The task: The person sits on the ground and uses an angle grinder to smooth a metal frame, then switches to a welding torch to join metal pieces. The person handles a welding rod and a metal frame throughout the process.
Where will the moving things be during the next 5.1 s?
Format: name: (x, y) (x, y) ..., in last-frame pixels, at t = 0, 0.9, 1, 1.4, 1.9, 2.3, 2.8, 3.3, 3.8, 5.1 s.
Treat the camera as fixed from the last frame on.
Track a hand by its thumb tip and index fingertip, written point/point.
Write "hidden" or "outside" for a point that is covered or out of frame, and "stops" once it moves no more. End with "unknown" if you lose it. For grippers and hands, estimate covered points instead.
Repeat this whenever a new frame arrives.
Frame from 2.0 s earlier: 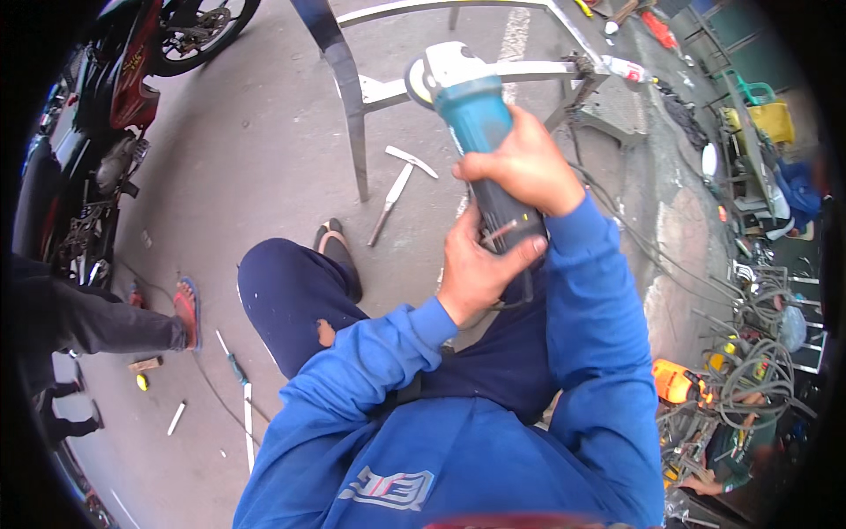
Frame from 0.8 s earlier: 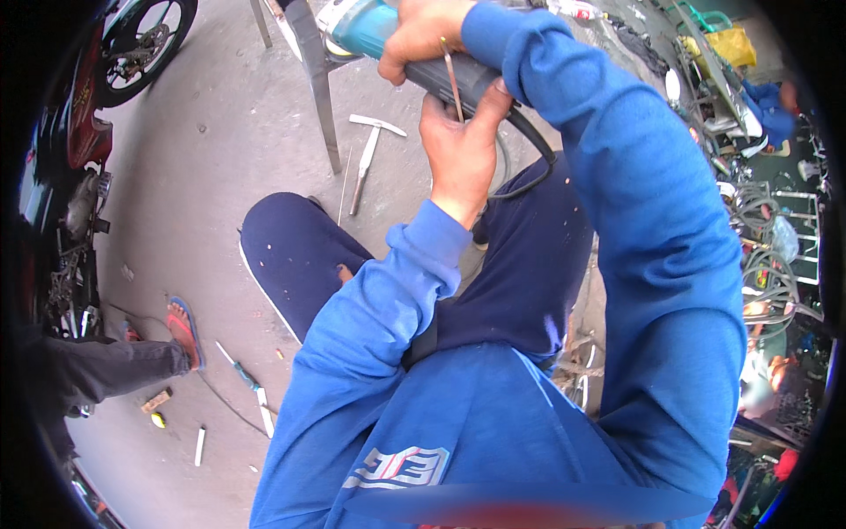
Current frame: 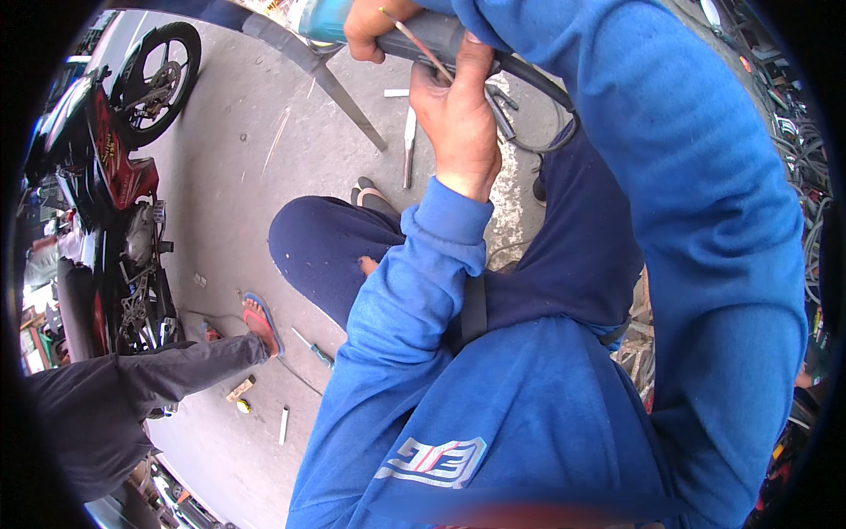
teal and black angle grinder: (383, 26) (385, 23) (388, 22) (388, 35) (393, 44) (398, 48) (399, 51) (411, 51) (427, 85) (421, 93)
thin welding rod: (431, 58) (429, 57) (437, 58) (438, 70) (438, 81) (441, 90) (438, 94) (444, 87) (444, 133) hidden
left hand: (470, 34)/(468, 31) (463, 37)/(467, 27) (472, 36)/(474, 27) (469, 47)/(466, 39) (467, 60)/(468, 50) (476, 69)/(474, 58) (477, 78)/(476, 65) (500, 83)/(481, 70) (507, 133)/(445, 100) (476, 130)/(442, 108)
right hand: (391, 60)/(401, 34) (381, 53)/(391, 31) (381, 55)/(391, 31) (380, 62)/(389, 38) (387, 71)/(395, 46) (389, 70)/(406, 45) (390, 72)/(409, 49) (399, 68)/(418, 41) (408, 104)/(429, 57) (403, 116)/(426, 64)

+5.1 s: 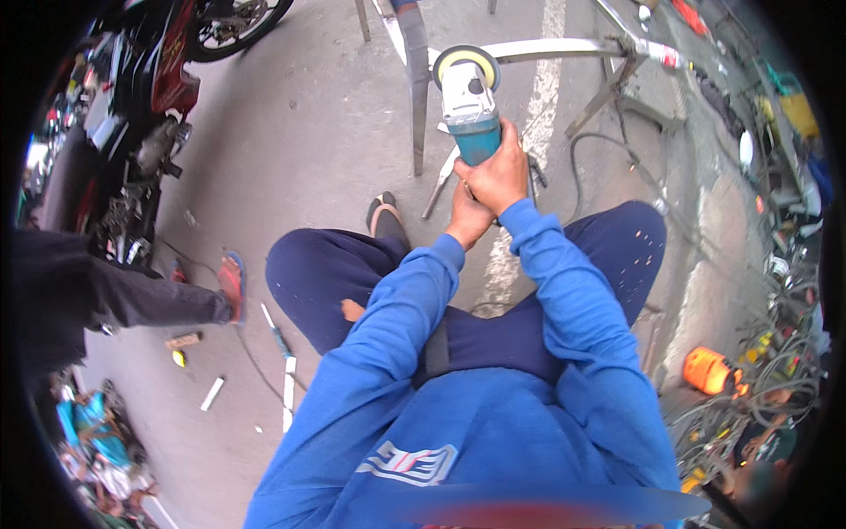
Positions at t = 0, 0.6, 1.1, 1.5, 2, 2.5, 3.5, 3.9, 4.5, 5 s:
teal and black angle grinder: (481, 143) (500, 86) (508, 81) (507, 81) (506, 80) (504, 83) (503, 78) (495, 75) (571, 132) (612, 137)
thin welding rod: hidden (527, 149) (535, 144) (535, 142) (533, 142) (529, 137) (522, 134) (514, 133) (537, 207) (562, 212)
left hand: (512, 195)/(490, 162) (570, 164)/(539, 129) (581, 157)/(553, 133) (576, 151)/(547, 135) (576, 153)/(545, 135) (574, 151)/(540, 134) (569, 145)/(536, 127) (568, 141)/(539, 125) (572, 224)/(550, 170) (594, 256)/(582, 153)
right hand: (460, 157)/(499, 120) (486, 111)/(509, 88) (497, 106)/(523, 76) (487, 103)/(509, 82) (488, 107)/(512, 80) (488, 108)/(514, 81) (485, 103)/(508, 76) (483, 104)/(507, 82) (550, 131)/(558, 121) (604, 136)/(598, 128)

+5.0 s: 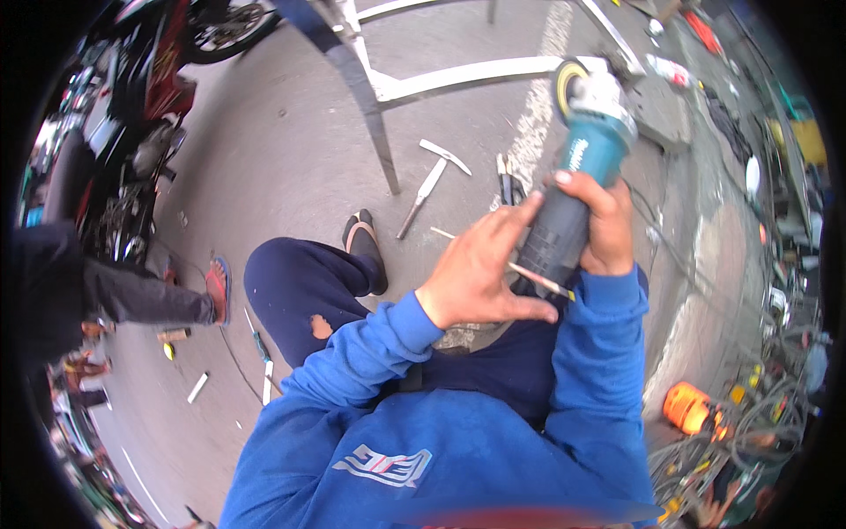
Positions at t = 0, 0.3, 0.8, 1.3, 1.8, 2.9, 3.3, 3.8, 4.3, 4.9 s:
teal and black angle grinder: (579, 180) (608, 188) (542, 214) (533, 212) (495, 221) (494, 238) (502, 252) (489, 245) (476, 237) (487, 247)
thin welding rod: (509, 264) (526, 239) (492, 248) (480, 244) (477, 252) (473, 208) (471, 192) (448, 210) (420, 234) (406, 262)
left hand: (544, 312)/(539, 200) (565, 306)/(582, 273) (524, 307)/(529, 269) (525, 307)/(529, 266) (509, 298)/(505, 252) (531, 237)/(519, 195) (542, 251)/(534, 210) (502, 289)/(474, 262) (435, 242)/(419, 240) (434, 275)/(443, 258)
right hand: (569, 179)/(567, 166) (594, 177)/(569, 174) (525, 230)/(529, 183) (524, 234)/(521, 185) (485, 183)/(473, 196) (464, 220)/(467, 229) (461, 229)/(461, 237) unknown

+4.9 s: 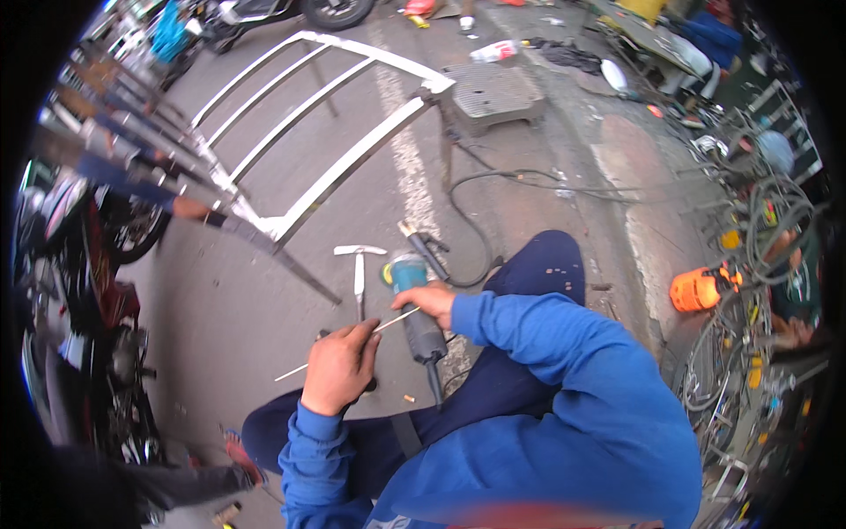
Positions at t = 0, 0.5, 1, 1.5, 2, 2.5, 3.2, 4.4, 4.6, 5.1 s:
teal and black angle grinder: (415, 299) (422, 290) (416, 285) (420, 268) (411, 258) (414, 234) (402, 253) stops
thin welding rod: (350, 343) (352, 341) (385, 346) (426, 315) (368, 324) (311, 332) (300, 338) (285, 334) stops
left hand: (375, 340)/(375, 325) (392, 345)/(377, 337) (432, 343)/(404, 318) (442, 333)/(407, 282) (414, 337)/(399, 313) (323, 336)/(321, 342) (305, 348)/(307, 342) (285, 346)/(291, 336) (284, 350)/(289, 336) (293, 349)/(286, 335)
right hand: (395, 304)/(402, 302) (408, 284)/(409, 292) (409, 268)/(407, 278) (419, 241)/(411, 254) (397, 256)/(389, 260) (398, 227)/(397, 226) (384, 241)/(385, 245) stops

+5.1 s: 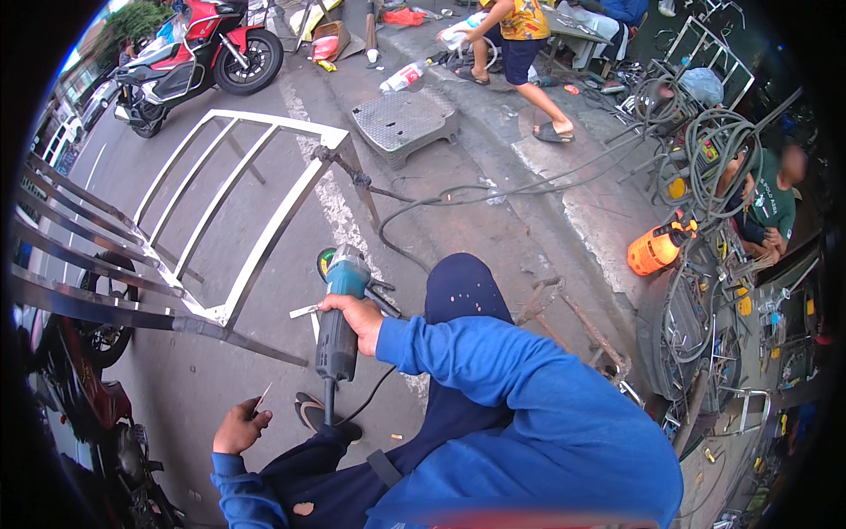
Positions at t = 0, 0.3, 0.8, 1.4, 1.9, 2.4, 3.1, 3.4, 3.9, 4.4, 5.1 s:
teal and black angle grinder: (341, 307) (341, 307) (342, 308) (342, 308) (341, 307) (340, 307) (342, 310) (343, 310) (334, 291) (325, 242) (347, 240)
thin welding rod: (258, 403) (259, 403) (255, 406) (237, 402) (235, 413) (229, 402) (240, 402) (245, 404) (306, 386) (308, 361) (348, 335)
left hand: (269, 415)/(261, 403) (269, 414)/(260, 402) (263, 405)/(258, 395) (245, 392)/(251, 390) (237, 395)/(245, 393) (236, 391)/(245, 389) (247, 395)/(250, 391) (255, 392)/(259, 392) (328, 372)/(328, 353) (338, 352)/(324, 326) (373, 339)/(358, 312)
right hand: (322, 303)/(327, 306) (321, 305)/(326, 307) (324, 305)/(328, 308) (322, 304)/(327, 306) (322, 304)/(325, 307) (320, 303)/(325, 304) (323, 304)/(328, 308) (323, 308)/(330, 309) (320, 294)/(315, 294) (315, 253)/(303, 235) (336, 251)/(327, 243)

